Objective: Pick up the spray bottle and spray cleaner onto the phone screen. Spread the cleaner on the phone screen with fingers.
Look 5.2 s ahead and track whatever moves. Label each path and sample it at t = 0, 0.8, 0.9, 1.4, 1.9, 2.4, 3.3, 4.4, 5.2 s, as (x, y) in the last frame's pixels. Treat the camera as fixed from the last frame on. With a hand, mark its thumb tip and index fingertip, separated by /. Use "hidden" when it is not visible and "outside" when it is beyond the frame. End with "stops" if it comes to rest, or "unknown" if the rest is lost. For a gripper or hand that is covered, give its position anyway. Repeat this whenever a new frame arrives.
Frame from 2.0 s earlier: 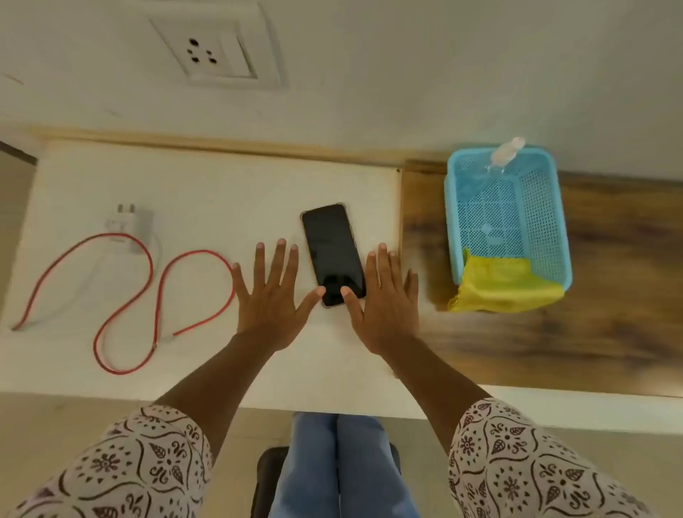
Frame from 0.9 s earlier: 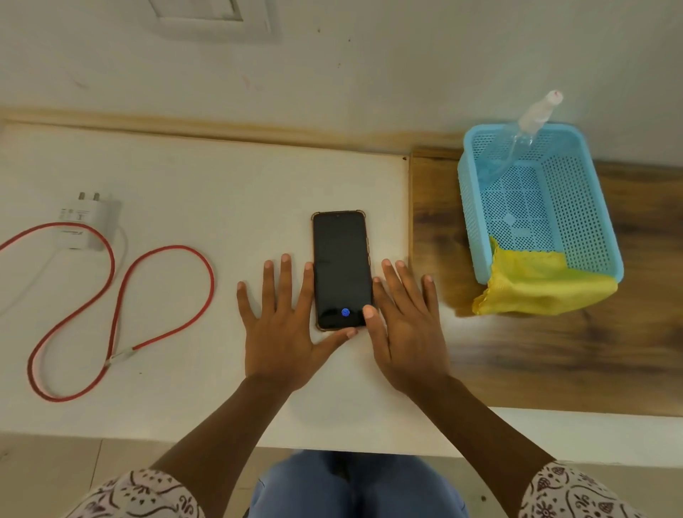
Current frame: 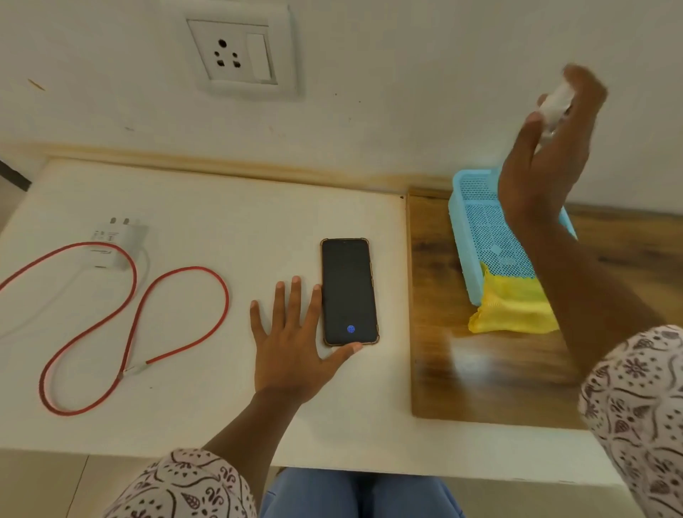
small clear spray bottle: (551, 115) hidden hidden hidden (363, 275) hidden hidden hidden (332, 299)
right hand: (543, 120)/(569, 75) (364, 212)/(356, 198) (367, 213)/(358, 201) (335, 261)/(317, 233) (344, 305)/(346, 271) (336, 337)/(335, 306) (323, 246)/(323, 207) (338, 256)/(344, 223) (309, 319)/(313, 282)

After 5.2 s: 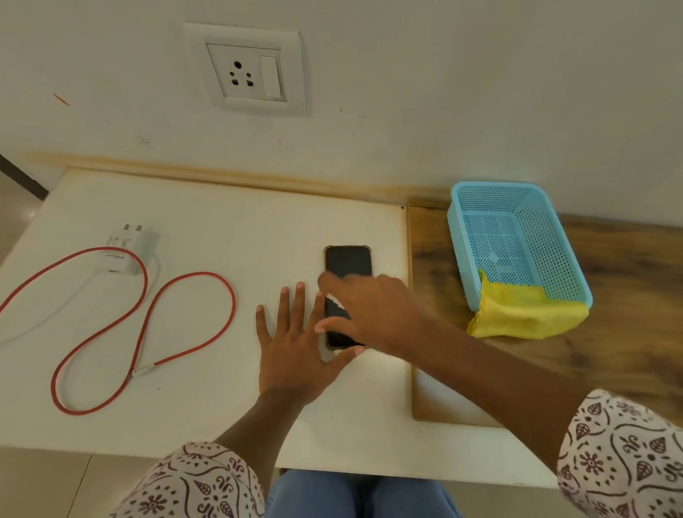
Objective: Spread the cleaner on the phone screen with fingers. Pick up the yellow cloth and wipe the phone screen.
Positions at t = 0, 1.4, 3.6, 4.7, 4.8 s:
small clear spray bottle: (337, 303) hidden (491, 184) stops
yellow cloth: (523, 312) (523, 312) (523, 312) (438, 196) (413, 228)
right hand: (315, 321)/(320, 286) (315, 261)/(326, 227) (547, 336)/(523, 323) (454, 206)/(443, 187) (431, 205)/(423, 196)

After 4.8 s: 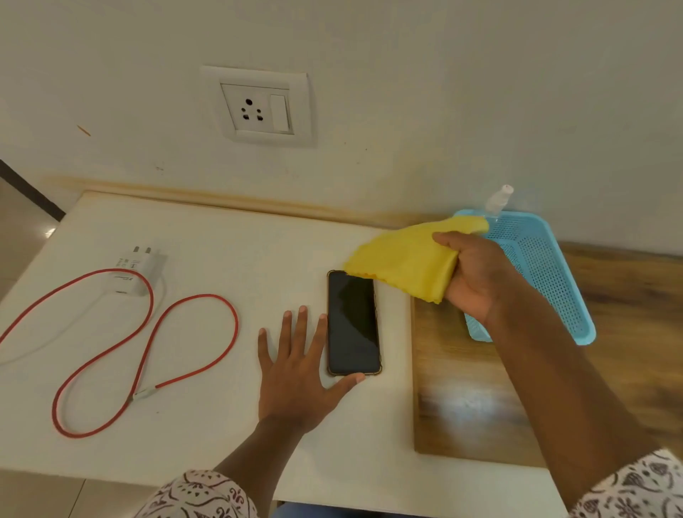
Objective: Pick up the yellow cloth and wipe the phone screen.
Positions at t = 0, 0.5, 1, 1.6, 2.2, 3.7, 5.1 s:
yellow cloth: (412, 257) (367, 265) (348, 284) (361, 337) (380, 411) (356, 316) (352, 286)
left hand: (358, 371)/(321, 316) (358, 370)/(322, 318) (359, 371)/(323, 319) (351, 365)/(325, 329) (349, 372)/(324, 320) (353, 369)/(324, 325) (356, 367)/(328, 330)
right hand: (431, 234)/(423, 225) (331, 288)/(344, 257) (341, 324)/(333, 287) (332, 375)/(337, 335) (389, 385)/(379, 396) (346, 349)/(332, 312) (330, 312)/(324, 279)

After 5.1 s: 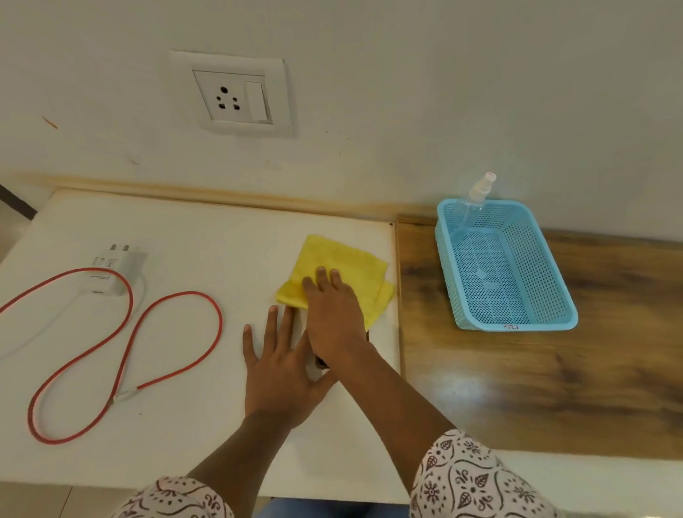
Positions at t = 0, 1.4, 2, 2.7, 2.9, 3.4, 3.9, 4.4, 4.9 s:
yellow cloth: (338, 279) (400, 256) (334, 293) (354, 359) (360, 348) (361, 261) (358, 320) (370, 380) (550, 284)
left hand: (343, 360)/(315, 324) (347, 366)/(312, 309) (345, 363)/(312, 327) (339, 380)/(311, 318) (343, 369)/(313, 314) (344, 366)/(311, 313) (340, 360)/(311, 316) (344, 367)/(312, 315) (347, 366)/(312, 313)
right hand: (316, 306)/(310, 272) (421, 244)/(404, 226) (333, 329)/(317, 294) (322, 454)/(319, 400) (372, 384)/(345, 350) (339, 285)/(338, 251) (325, 364)/(321, 322) (381, 410)/(354, 373) (552, 338)/(520, 294)

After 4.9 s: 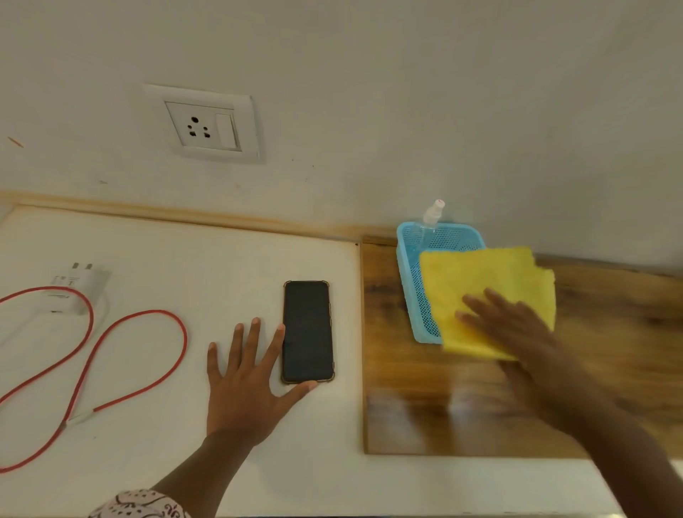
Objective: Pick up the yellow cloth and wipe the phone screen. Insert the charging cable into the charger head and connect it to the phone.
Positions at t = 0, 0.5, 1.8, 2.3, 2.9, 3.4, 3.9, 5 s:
yellow cloth: (486, 298) (453, 340) (500, 368) stops
red charging cable: (41, 375) (41, 375) (41, 375) (57, 402) hidden hidden hidden hidden
white charger head: (73, 290) (73, 290) (73, 290) (114, 294) (248, 310) (380, 269) (329, 329) (555, 230)
left hand: (311, 380)/(279, 330) (311, 379)/(279, 329) (122, 322)/(97, 311) (119, 324)/(130, 299) (249, 338)/(241, 291) (172, 370)/(157, 326) (154, 269)/(169, 290) outside
right hand: (491, 347)/(462, 308) (458, 360)/(450, 328) (444, 365)/(439, 327) (307, 288)/(297, 251) (259, 262)/(248, 272) (371, 236)/(357, 235) (310, 251)/(280, 249) (512, 187)/(471, 195)

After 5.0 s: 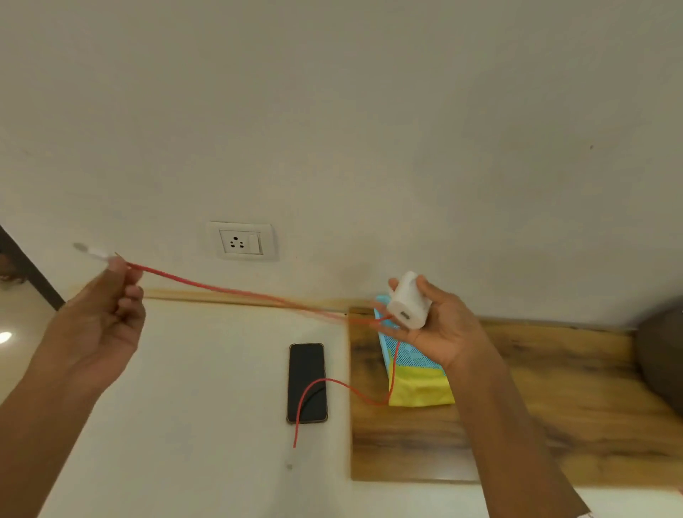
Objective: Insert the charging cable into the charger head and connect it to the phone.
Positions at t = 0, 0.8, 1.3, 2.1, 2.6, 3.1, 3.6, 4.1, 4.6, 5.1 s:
red charging cable: (293, 305) (219, 382) (218, 393) (286, 464) (289, 472) (290, 489) outside (338, 517) (311, 486) (302, 422)
white charger head: (410, 300) (392, 333) (364, 328) (349, 289) (350, 296) (350, 325) (351, 337) (348, 341) (322, 337) (258, 289)
left hand: (112, 260)/(120, 267) (197, 471)/(232, 444) (250, 456)/(248, 460) (330, 324)/(341, 350) (333, 329)/(341, 353) (331, 353)/(338, 377) (321, 366)/(336, 381) (318, 360)/(332, 376) (294, 340)/(312, 357) (249, 288)/(260, 294)
right hand: (411, 277)/(394, 281) (390, 312)/(382, 312) (360, 307)/(357, 309) (356, 269)/(344, 266) (353, 276)/(342, 274) (351, 304)/(343, 305) (354, 315)/(345, 315) (354, 320)/(338, 319) (323, 318)/(315, 317) (311, 369)/(305, 368)

